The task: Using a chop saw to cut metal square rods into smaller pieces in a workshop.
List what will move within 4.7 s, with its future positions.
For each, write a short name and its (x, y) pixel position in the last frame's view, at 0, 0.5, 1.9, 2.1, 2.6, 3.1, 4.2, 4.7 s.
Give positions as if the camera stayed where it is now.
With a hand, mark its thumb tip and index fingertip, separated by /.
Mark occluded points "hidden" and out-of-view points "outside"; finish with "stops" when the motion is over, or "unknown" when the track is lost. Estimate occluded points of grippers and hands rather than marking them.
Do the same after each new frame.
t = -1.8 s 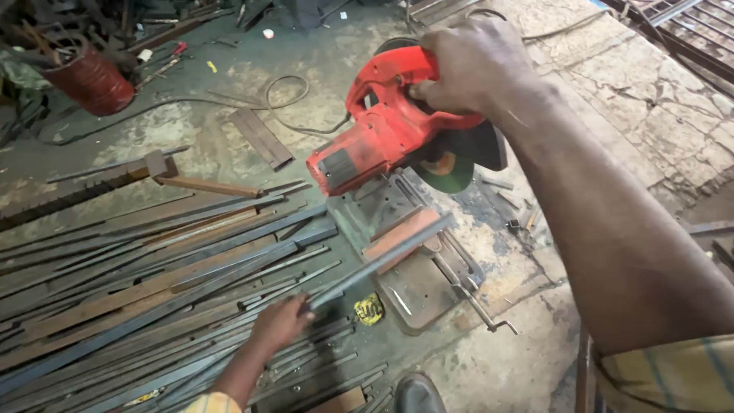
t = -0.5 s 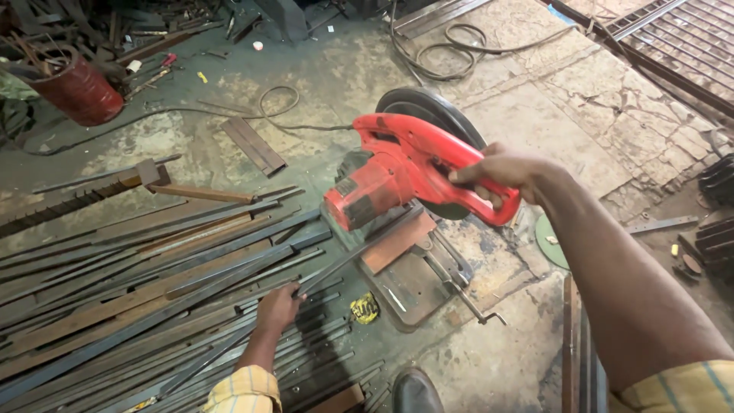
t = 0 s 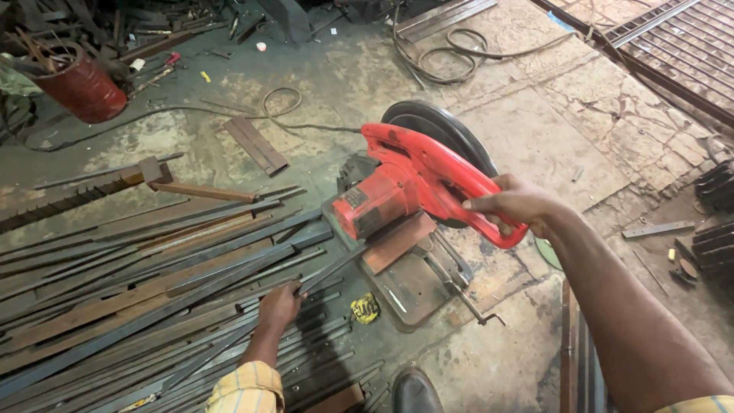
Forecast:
red chop saw: (419, 174) (421, 176) (428, 182) (429, 186) (435, 184) (433, 186) (404, 137) (404, 137)
grey square metal rod: (292, 296) (296, 290) (309, 286) (306, 286) (308, 286) (308, 285) (399, 183) (388, 253)
left hand: (306, 294)/(300, 285) (301, 294)/(299, 285) (304, 289)/(303, 288) (302, 289)/(301, 288) (302, 287)/(302, 288) (308, 282)/(306, 283) (369, 246)/(341, 195) (319, 287)/(305, 287)
right hand: (465, 206)/(474, 211) (474, 215)/(480, 216) (488, 225)/(489, 224) (488, 229)/(490, 228) (496, 234)/(492, 226) (490, 232)/(491, 223) (339, 247)/(345, 235) (352, 272)/(351, 267)

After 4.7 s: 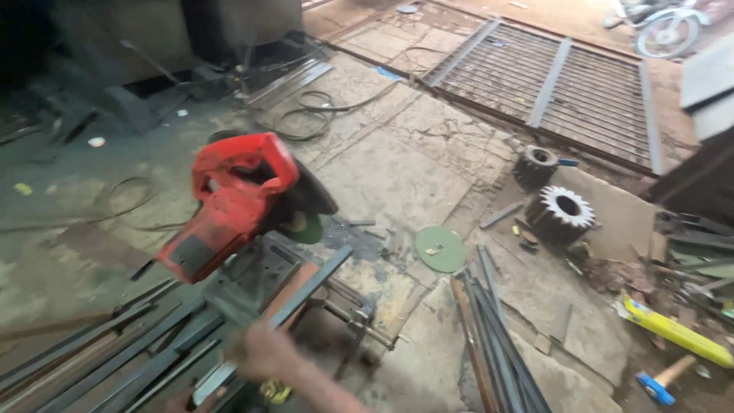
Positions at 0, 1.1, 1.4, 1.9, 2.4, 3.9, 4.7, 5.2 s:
red chop saw: (243, 206) (241, 209) (242, 210) (289, 235) (291, 243) (294, 241) (295, 240) (275, 224)
grey square metal rod: (273, 325) (215, 389) (215, 387) (204, 398) (204, 399) (203, 398) (204, 392) (206, 381)
left hand: (221, 388)/(205, 394) (218, 394)/outside (218, 391)/outside (220, 388)/(200, 412) (225, 399)/(201, 412) (219, 395)/(200, 402) (223, 398)/(199, 405) (209, 402)/(181, 412)
right hand: (236, 361)/(235, 355) (268, 193)/(245, 132) (268, 202)/(251, 143) (334, 256)/(342, 254) (344, 270)/(348, 266) (348, 271)/(349, 258) (348, 276)/(352, 267) (303, 232)/(313, 190)

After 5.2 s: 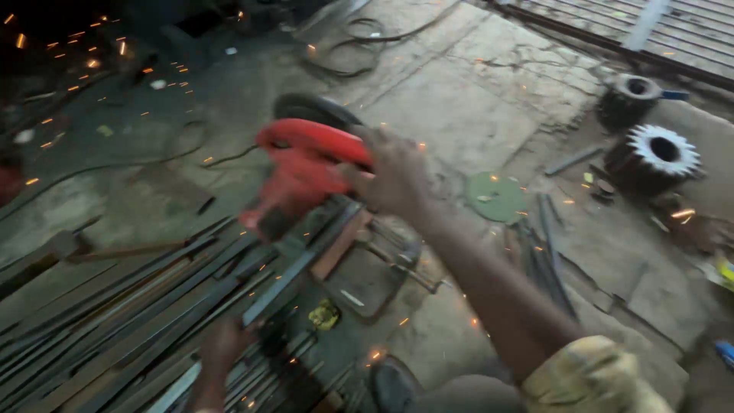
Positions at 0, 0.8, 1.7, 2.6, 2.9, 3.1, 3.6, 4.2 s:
red chop saw: (312, 163) (294, 146) (294, 146) (294, 146) (299, 134) (290, 143) (282, 143) (282, 143)
grey square metal rod: (258, 307) (548, 347) hidden hidden hidden hidden hidden hidden
vise screw with crank handle: (417, 276) (417, 276) (417, 276) (422, 281) (419, 286) (405, 303) stops
left hand: (262, 325)/(240, 331) (388, 354)/(392, 325) (126, 404)/(75, 389) (279, 218)/(226, 172) (286, 201)/(243, 164) (276, 202)/(229, 166) (439, 304)/(415, 329) (433, 323)/(440, 321)
right hand: (340, 171)/(350, 126) (553, 387)/(567, 382) (570, 366)/(587, 345) (437, 295)/(447, 294) (433, 302)/(434, 304) (422, 321)/(426, 324) (415, 320)/(420, 325) (425, 321)/(431, 317)

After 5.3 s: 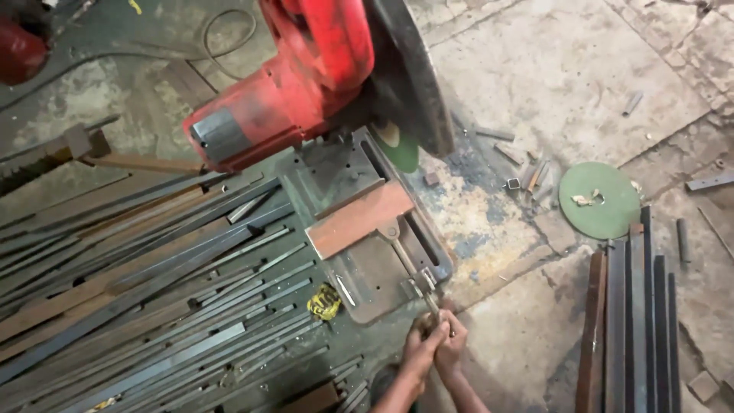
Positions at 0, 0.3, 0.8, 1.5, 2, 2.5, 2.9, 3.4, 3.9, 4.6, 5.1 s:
short rusty metal channel piece: (190, 85) (190, 85) (190, 85) (190, 85) (190, 85) (190, 85) (190, 85) (196, 74) (247, 122) (368, 237) (389, 205)
vise screw with crank handle: (434, 306) (437, 310) (449, 302) (452, 303) (476, 300) hidden hidden hidden hidden (436, 311) (450, 306)
left hand: (444, 322)/(441, 314) (422, 338)/(414, 331) (385, 297)/(376, 275) (437, 312)/(435, 294) (280, 257)/(274, 241) (223, 273)/(185, 252) (244, 274)/(207, 251) (245, 269)/(210, 250) (189, 268)/(144, 251) (343, 249)/(346, 234) (383, 221)/(376, 211)
right hand: (444, 311)/(437, 322) (454, 333)/(447, 304) (463, 338)/(471, 322) (444, 330)/(453, 325) (476, 324)/(471, 319) (428, 316)/(432, 307) (274, 134)/(283, 102) (261, 115)/(272, 97) unknown

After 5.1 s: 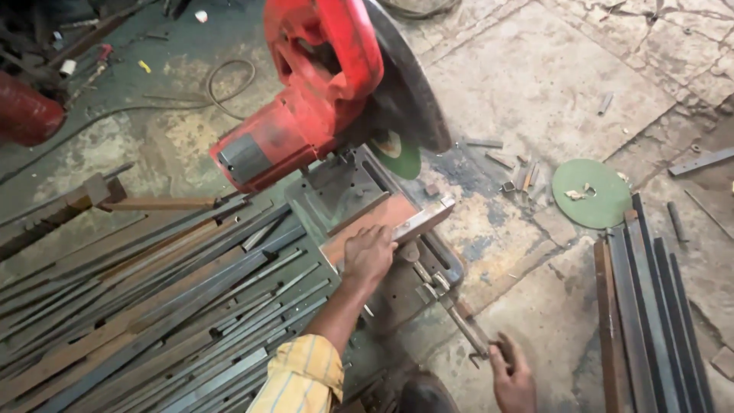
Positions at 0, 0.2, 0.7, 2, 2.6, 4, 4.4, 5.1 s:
vise screw with crank handle: (467, 330) (464, 328) (463, 327) (461, 323) (464, 326) (456, 321) (449, 316) (457, 321)
left hand: (395, 248)/(387, 238) (390, 252)/(387, 239) (379, 255)/(380, 242) (374, 262)/(375, 240) (368, 262)/(371, 246) (365, 259)/(368, 244) (366, 262)/(367, 246) (450, 323)/(425, 322)
right hand: (495, 349)/(500, 335) (481, 357)/(482, 347) (483, 344)/(470, 343) (494, 347)/(488, 343) (496, 342)/(494, 342) (468, 364)/(466, 313) (445, 339)/(465, 333) (454, 342)/(479, 316)

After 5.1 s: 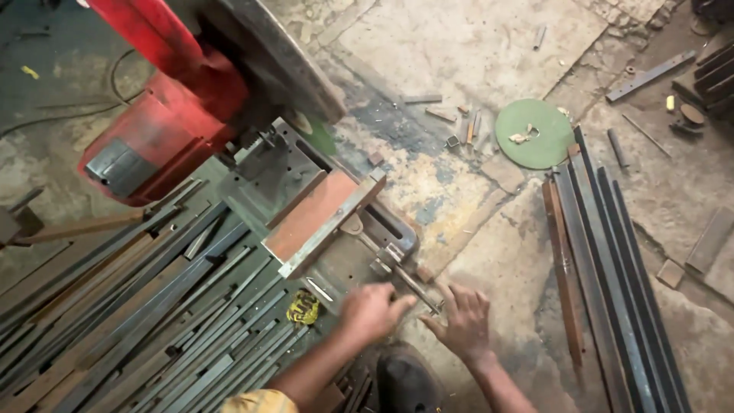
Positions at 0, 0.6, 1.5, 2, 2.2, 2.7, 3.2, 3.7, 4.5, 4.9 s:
red chop saw: (195, 103) (195, 103) (195, 103) (195, 103) (195, 103) (195, 103) (195, 103) (195, 103) (195, 103) (181, 94)
rusty brown metal bar: (563, 273) (563, 273) (559, 275) (573, 304) (620, 325) (556, 317) (474, 338) (485, 342) (456, 361) (456, 361)
dark square metal rod: (589, 289) (589, 289) (589, 289) (589, 289) (589, 289) (589, 289) (589, 289) (589, 289) (588, 288) (486, 287)
left hand: (411, 297)/(389, 301) (414, 295)/(418, 305) (425, 310)/(420, 326) (433, 307)/(437, 326) (434, 306)/(436, 328) (435, 303)/(432, 320) (434, 303)/(429, 320) (435, 307)/(433, 330) outside outside
right hand: (418, 315)/(436, 283) (420, 306)/(444, 303) (558, 298)/(570, 295) (553, 358)/(555, 341) (532, 376)/(542, 355) (531, 361)/(544, 353) (496, 379)/(500, 366) (498, 406)/(503, 379) (600, 333)/(606, 334) (521, 324)/(521, 321)

